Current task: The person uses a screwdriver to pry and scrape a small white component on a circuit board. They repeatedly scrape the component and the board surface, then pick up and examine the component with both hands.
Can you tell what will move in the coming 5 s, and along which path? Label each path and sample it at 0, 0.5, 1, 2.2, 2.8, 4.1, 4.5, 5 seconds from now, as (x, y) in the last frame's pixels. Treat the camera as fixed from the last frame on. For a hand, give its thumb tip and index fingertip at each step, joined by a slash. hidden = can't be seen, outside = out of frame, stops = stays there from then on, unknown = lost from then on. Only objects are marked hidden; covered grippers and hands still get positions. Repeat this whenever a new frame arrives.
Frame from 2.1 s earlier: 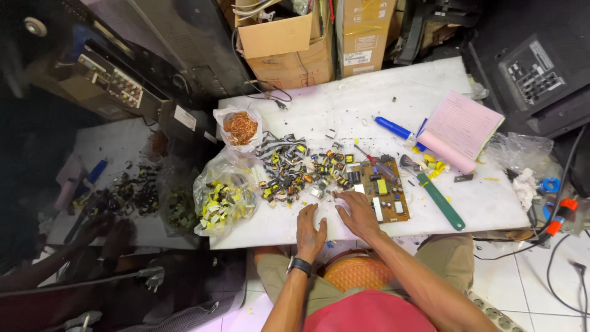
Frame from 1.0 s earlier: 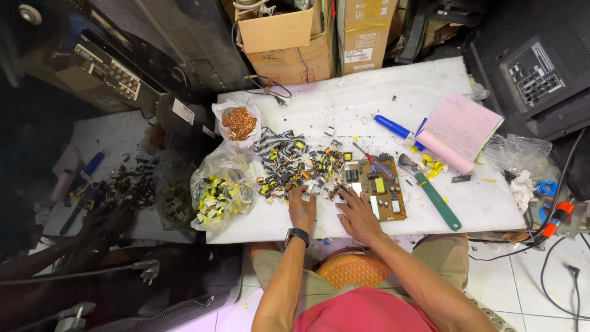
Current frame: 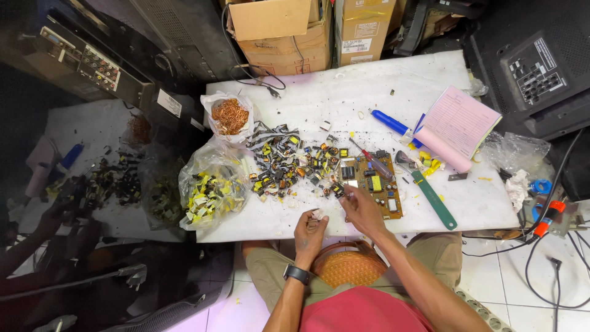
small white component: (318, 215) (305, 214) (315, 204) hidden hidden hidden hidden hidden
left hand: (325, 218)/(317, 215) (310, 215)/(309, 212) (312, 213)/(308, 203) (287, 193)/(276, 182) (325, 208)/(325, 205) (299, 182)/(289, 171) (301, 199)/(287, 184) (311, 196)/(288, 178)
right hand: (340, 201)/(344, 189) (334, 202)/(329, 188) (332, 209)/(335, 200) (340, 197)/(343, 188) (399, 202)/(399, 193) (360, 187)/(361, 177) (316, 179)/(320, 169) (306, 168)/(306, 160)

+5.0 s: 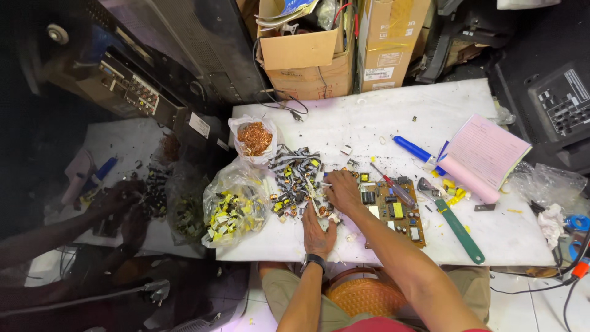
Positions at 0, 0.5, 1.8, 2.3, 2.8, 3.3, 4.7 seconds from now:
small white component: hidden (354, 201) (384, 227) (376, 224) (375, 243) (372, 221) (375, 220)
left hand: (332, 220)/(309, 201) (327, 219)/(318, 205) (373, 236)/(380, 232) (375, 229)/(362, 206) (371, 241)/(371, 228) (368, 225)/(362, 217) (374, 223)/(367, 201)
right hand: (326, 191)/(326, 183) (362, 205)/(361, 191) (390, 223)/(385, 220) (394, 215)/(389, 215) (417, 197)/(415, 196) (383, 231)/(380, 212) (396, 225)/(393, 220)

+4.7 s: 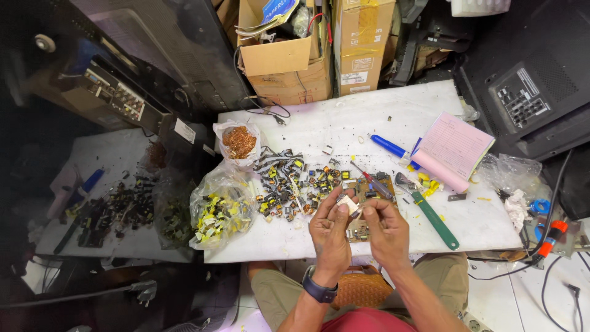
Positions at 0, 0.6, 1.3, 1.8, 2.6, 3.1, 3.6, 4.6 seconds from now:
small white component: (348, 206) (348, 209) (350, 211) (329, 219) (318, 206) (336, 218) (341, 220) (394, 224)
red and clear handled screwdriver: (372, 182) (372, 182) (372, 182) (372, 182) (372, 182) (372, 182) (372, 183) (451, 267)
left hand: (345, 207)/(340, 189) (351, 214)/(344, 193) (351, 222)/(343, 197) (331, 220)/(330, 207) (310, 200)/(311, 205) (334, 223)/(327, 211) (339, 224)/(335, 213) (393, 233)/(392, 209)
right hand: (366, 209)/(364, 206) (366, 205)/(365, 192) (357, 208)/(356, 203) (337, 175)/(337, 173) (331, 165)/(334, 157) (339, 209)/(338, 199) (381, 178)/(380, 183) (397, 225)/(403, 219)

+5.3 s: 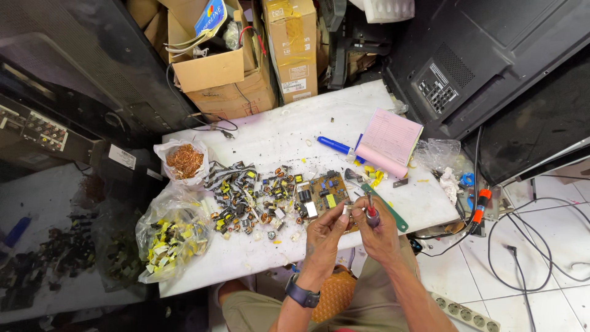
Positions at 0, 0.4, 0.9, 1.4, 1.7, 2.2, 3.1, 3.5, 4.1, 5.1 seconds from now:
small white component: (346, 210) (350, 208) (359, 208) (359, 203) (346, 193) (336, 198) (319, 200) hidden hidden (321, 189)
red and clear handled screwdriver: (372, 212) (374, 212) (388, 213) (394, 195) (382, 193) (378, 214) (353, 210) (346, 216) (323, 229) (345, 212)
left hand: (347, 218)/(346, 202) (351, 220)/(350, 204) (353, 210)/(361, 202) (359, 211)/(360, 202) (343, 194)/(349, 205) (335, 202)/(338, 194) (333, 189)/(337, 195) (317, 190)/(326, 192) (198, 220)/(198, 220) (322, 192)/(327, 177)
right hand: (356, 208)/(356, 214) (356, 214)/(360, 209) (368, 209)/(371, 212) (366, 205)/(366, 210) (380, 206)/(367, 197) (376, 225)/(365, 216) (356, 223)/(345, 218) (339, 220)/(331, 203) (328, 228)/(321, 219) (346, 212)/(328, 196)

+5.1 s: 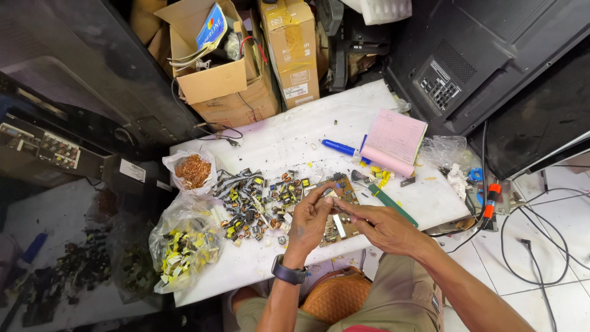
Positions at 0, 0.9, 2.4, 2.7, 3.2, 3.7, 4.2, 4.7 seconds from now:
small white component: (329, 194) (333, 191) (348, 182) (354, 181) (351, 184) (360, 181) (359, 186) (364, 196)
red and clear handled screwdriver: (355, 219) (353, 214) (365, 203) (366, 201) (369, 207) (372, 214) stops
left hand: (330, 197)/(334, 182) (331, 192)/(333, 179) (351, 189)/(343, 184) (357, 190)/(351, 178) (354, 194)/(349, 178) (363, 192)/(354, 176) (360, 197)/(352, 180) (366, 204)/(361, 188)
right hand: (355, 216)/(336, 201) (351, 214)/(341, 194) (361, 204)/(362, 174) (365, 201)/(363, 176) (363, 198)/(360, 177) (368, 194)/(367, 176) (366, 197)/(361, 170) (376, 202)/(368, 185)

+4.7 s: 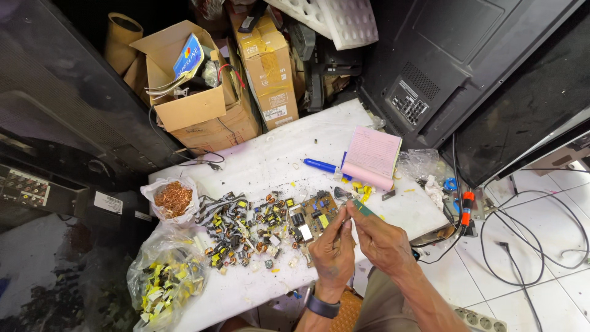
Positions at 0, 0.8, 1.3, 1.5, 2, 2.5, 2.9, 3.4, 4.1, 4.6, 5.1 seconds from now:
small white component: (347, 217) (348, 215) (353, 222) (351, 221) (351, 224) (353, 221) (354, 222) (350, 218) (365, 218) (359, 210) (357, 222)
red and clear handled screwdriver: (358, 237) (356, 230) (382, 268) (383, 270) (385, 276) (381, 279) (365, 233) (363, 218) (392, 231) (385, 228) (381, 243)
left hand: (349, 225)/(343, 209) (346, 219)/(350, 234) (353, 230)/(355, 224) (349, 226)/(352, 236) (348, 228)/(346, 238) (350, 220)/(348, 234) (355, 229)/(346, 236) (348, 227)/(340, 221) (363, 224)/(360, 232) (357, 213)/(358, 223) (351, 222)/(353, 242)
right hand: (359, 222)/(350, 206) (361, 229)/(357, 202) (359, 229)/(365, 237) (361, 229)/(366, 232) (357, 229)/(366, 252) (358, 226)/(360, 246) (363, 229)/(373, 246) (362, 221)/(369, 235) (383, 202)/(364, 194) (372, 205)/(368, 202) (365, 206)/(362, 211)

